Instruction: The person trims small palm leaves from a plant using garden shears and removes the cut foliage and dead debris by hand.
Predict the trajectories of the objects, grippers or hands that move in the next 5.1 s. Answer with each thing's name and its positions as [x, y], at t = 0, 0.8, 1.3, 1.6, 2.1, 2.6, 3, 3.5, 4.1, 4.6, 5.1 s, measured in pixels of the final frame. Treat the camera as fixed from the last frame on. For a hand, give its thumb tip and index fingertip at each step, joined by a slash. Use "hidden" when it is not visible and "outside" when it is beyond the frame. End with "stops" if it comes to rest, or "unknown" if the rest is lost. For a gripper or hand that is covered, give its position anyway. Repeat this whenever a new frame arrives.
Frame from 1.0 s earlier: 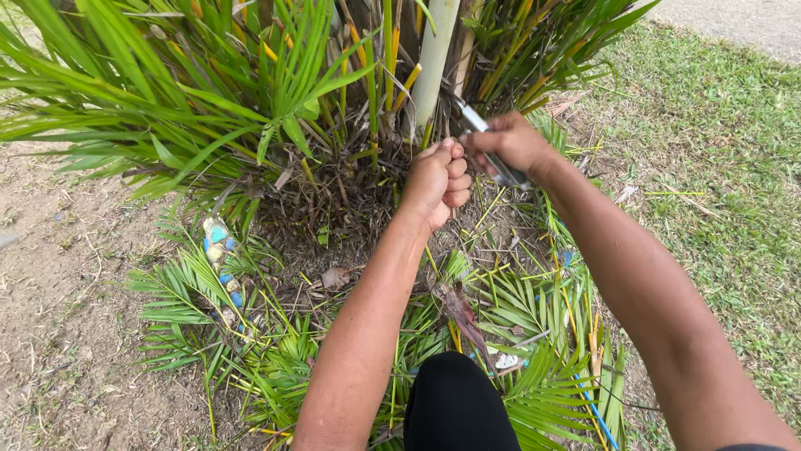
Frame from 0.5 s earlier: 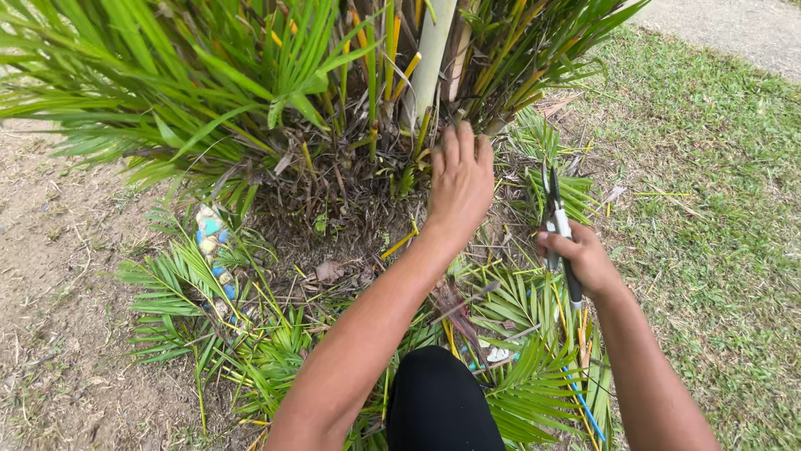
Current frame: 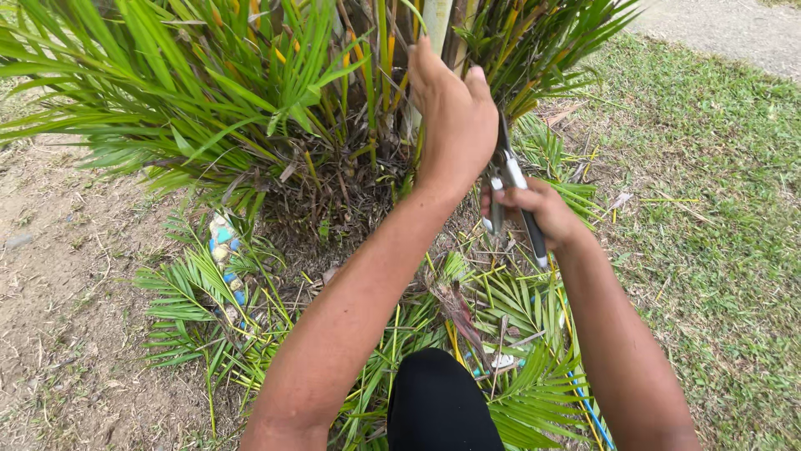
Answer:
black and white garden shears: [509, 175] [517, 161] [579, 247] [565, 276] [533, 291] [533, 306] [527, 311] [527, 326] [521, 340] [524, 339] [521, 240]
dry brown palm sheath: [452, 62] [452, 62] [452, 62] [452, 62] [452, 62] [452, 62] [452, 62] hidden hidden [471, 59] [446, 135]
left hand: [476, 65]/[415, 31] [409, 22]/outside [521, 192]/[551, 160] [490, 128]/[507, 112] [494, 110]/[476, 106] [492, 60]/[424, 45] [475, 86]/[422, 40] [482, 65]/[429, 20] [479, 64]/[429, 12] [484, 108]/[464, 47] [403, 162]/[428, 192]
right hand: [502, 194]/[488, 188] [511, 178]/[502, 177] [569, 260]/[559, 252] [552, 291]/[539, 279] [520, 302]/[510, 290] [517, 316]/[512, 305] [512, 324]/[509, 311] [514, 337]/[511, 324] [507, 350]/[505, 339] [513, 350]/[510, 340] [514, 258]/[507, 244]

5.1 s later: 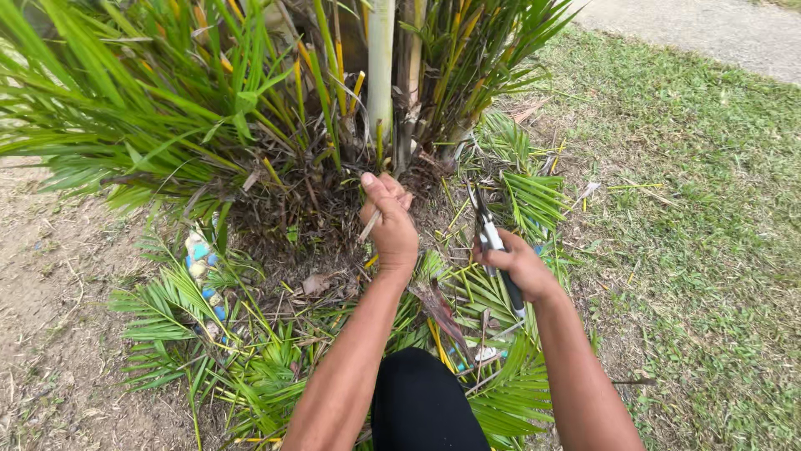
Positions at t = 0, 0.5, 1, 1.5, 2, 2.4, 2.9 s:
black and white garden shears: [492, 238] [500, 236] [485, 233] [484, 241] [491, 256] [445, 211] [455, 158]
dry brown palm sheath: [403, 144] [407, 166] [399, 188] [393, 172] [421, 266] [365, 296] [365, 296]
left hand: [365, 174]/[394, 201] [453, 257]/[437, 260] [424, 281]/[432, 260] [405, 192]/[394, 188] [412, 284]/[405, 300] [427, 267]/[418, 251] [411, 115]/[414, 92]
right hand: [487, 257]/[480, 244] [496, 255]/[488, 241] [478, 253]/[478, 242] [476, 262]/[475, 250] [480, 264]/[479, 256] [437, 229]/[432, 231] [445, 183]/[439, 175]

